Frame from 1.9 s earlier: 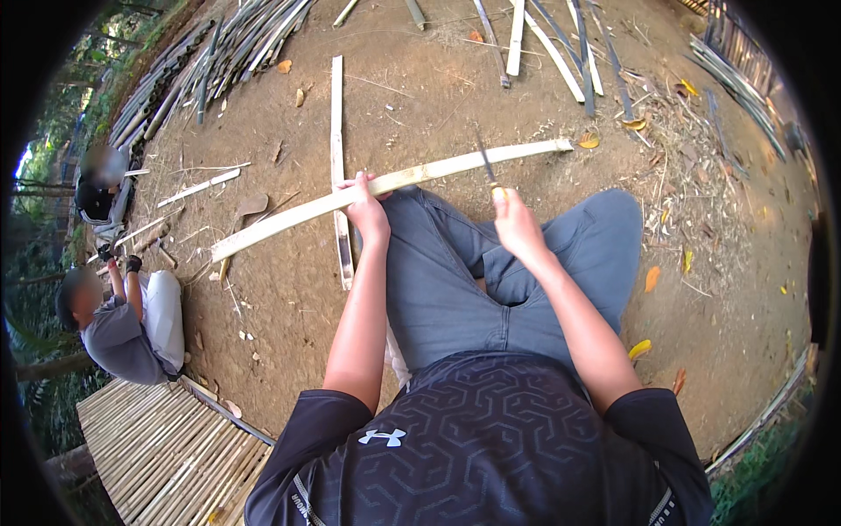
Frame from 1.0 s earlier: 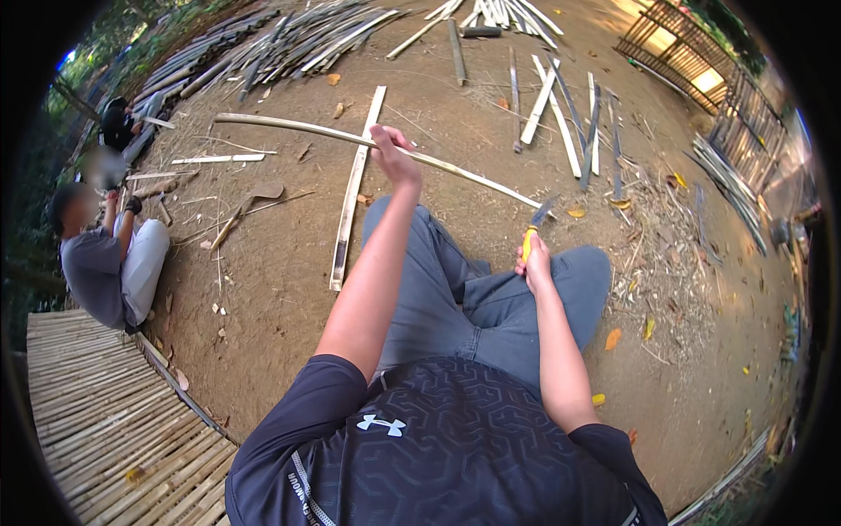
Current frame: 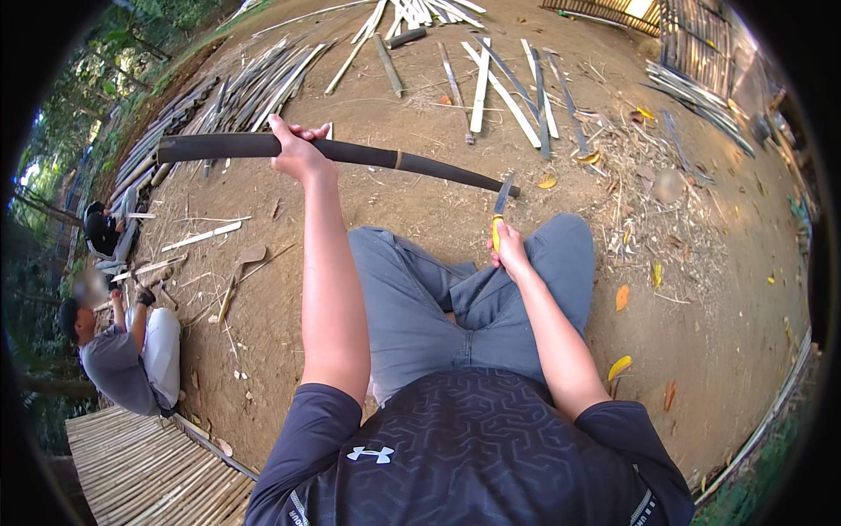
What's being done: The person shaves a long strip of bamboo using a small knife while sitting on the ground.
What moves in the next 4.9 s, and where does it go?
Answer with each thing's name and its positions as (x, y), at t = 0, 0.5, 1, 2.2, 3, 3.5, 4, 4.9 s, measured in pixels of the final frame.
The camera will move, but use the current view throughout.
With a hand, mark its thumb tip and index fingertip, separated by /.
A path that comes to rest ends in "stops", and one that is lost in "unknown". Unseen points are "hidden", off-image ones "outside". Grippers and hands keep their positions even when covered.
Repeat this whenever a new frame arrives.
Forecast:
long bamboo strip with dark outer skin: (361, 155) (340, 138) (364, 173) (350, 171) (353, 164) (348, 180) (358, 181) (354, 169)
small knife with yellow handle: (498, 216) (513, 214) (455, 179) (415, 165) (417, 164) (408, 183) (402, 185) (404, 179)
left hand: (273, 119)/(295, 133) (240, 114)/(265, 129) (314, 154)/(328, 177) (298, 158)/(311, 178) (299, 154)/(312, 175) (279, 170)/(292, 188) (300, 171)/(311, 190) (305, 162)/(315, 181)
right hand: (500, 222)/(492, 229) (510, 221)/(503, 227) (465, 190)/(465, 189) (415, 169)/(429, 182) (419, 175)/(428, 190) (411, 186)/(420, 198) (407, 188)/(417, 198) (414, 184)/(424, 198)

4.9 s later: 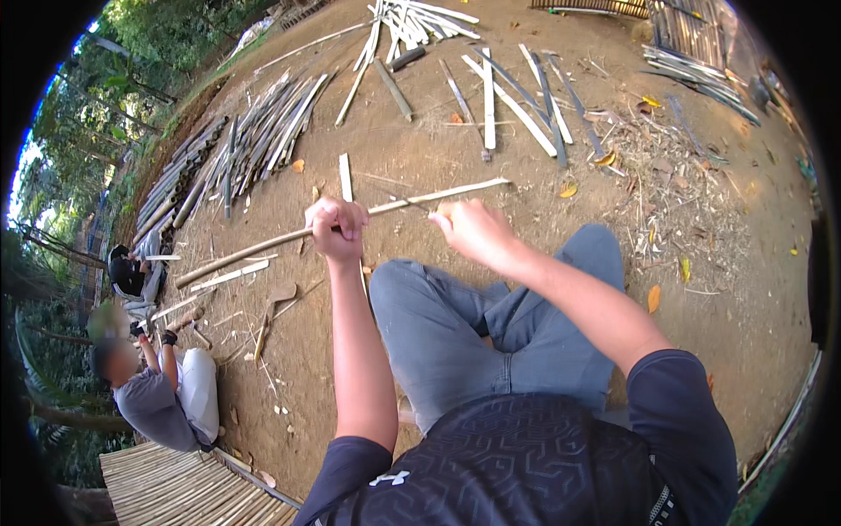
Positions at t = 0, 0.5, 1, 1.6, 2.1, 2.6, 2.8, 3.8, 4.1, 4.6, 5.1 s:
long bamboo strip with dark outer skin: (376, 209) (376, 208) (372, 222) (367, 220) (368, 219) (366, 212) (363, 212) (370, 183) (366, 186) (360, 197) (355, 191)
small knife with yellow handle: (427, 210) (426, 208) (429, 219) (438, 203) (432, 206) (452, 197) (465, 203) (422, 185) (418, 187) (411, 193) (406, 184)
left hand: (327, 208)/(339, 225) (333, 206)/(344, 224) (328, 224)/(339, 240) (312, 226)/(323, 241) (300, 226)/(309, 237) (294, 220)/(304, 231) (287, 222)/(296, 232) (280, 173)/(305, 191) (282, 176)/(306, 194) (283, 190)/(308, 202) (292, 175)/(317, 187)
right hand: (437, 215)/(449, 228) (433, 213)/(446, 224) (434, 221)/(447, 232) (440, 211)/(446, 220) (435, 211)/(451, 215) (456, 200)/(469, 210) (473, 204)/(478, 211) (433, 191)/(438, 189) (423, 195)/(427, 194) (419, 199)/(426, 203) (417, 188)/(424, 188)

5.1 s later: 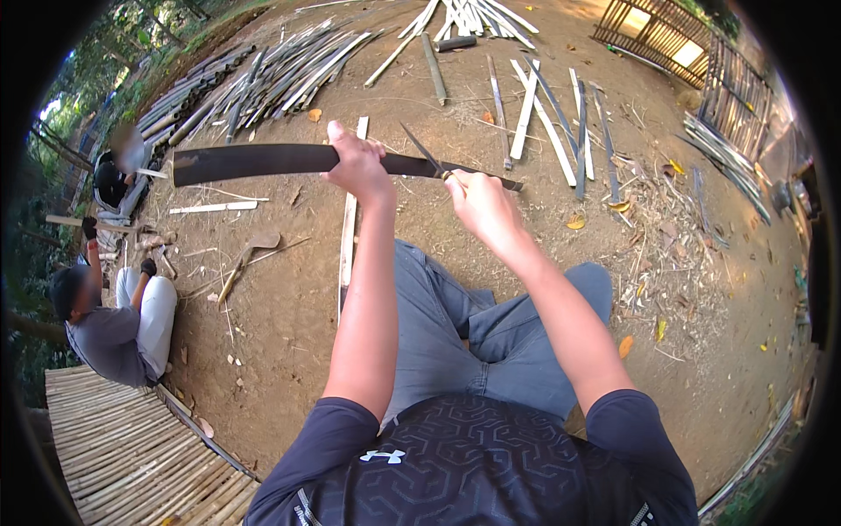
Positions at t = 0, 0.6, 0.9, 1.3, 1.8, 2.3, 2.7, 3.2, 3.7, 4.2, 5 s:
long bamboo strip with dark outer skin: (394, 163) (363, 150) (357, 159) (337, 165) (380, 185) (397, 175) (389, 181) (393, 179) (391, 185) (391, 181) (380, 197)
small knife with yellow handle: (443, 172) (461, 172) (459, 180) (450, 176) (463, 185) (483, 182) (475, 185) (466, 183) (464, 186) (474, 187) (481, 199)
left hand: (332, 124)/(355, 145) (368, 118)/(386, 147) (353, 124)/(375, 149) (343, 131)/(362, 153) (331, 148)/(349, 164) (355, 132)/(374, 155) (345, 138)/(366, 163) (348, 136)/(367, 160) (348, 144)/(369, 167) (345, 141)/(364, 162) (338, 163)/(356, 186)
right hand: (454, 180)/(459, 182) (471, 179)/(472, 182) (466, 187)/(472, 192) (459, 183)/(463, 185) (467, 189)/(474, 191) (486, 189)/(491, 191) (479, 192)/(484, 196) (471, 189)/(477, 195) (469, 194)/(474, 201) (476, 193)/(481, 198) (487, 206)/(492, 207)

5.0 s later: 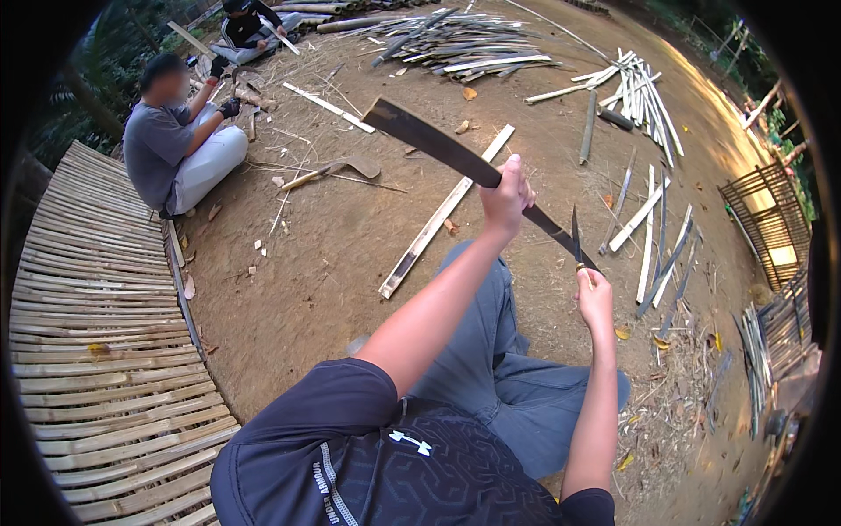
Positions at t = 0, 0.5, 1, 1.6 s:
long bamboo strip with dark outer skin: (528, 209) (506, 221) (536, 219) (542, 227)
small knife with yellow handle: (580, 263) (559, 268) (596, 330) (591, 331)
left hand: (514, 156)/(515, 186) (487, 178)/(487, 206) (528, 170)/(525, 198) (527, 174)/(530, 204)
right hand: (582, 272)/(582, 275) (559, 280)/(566, 277) (600, 335)/(589, 337) (588, 337)/(585, 338)

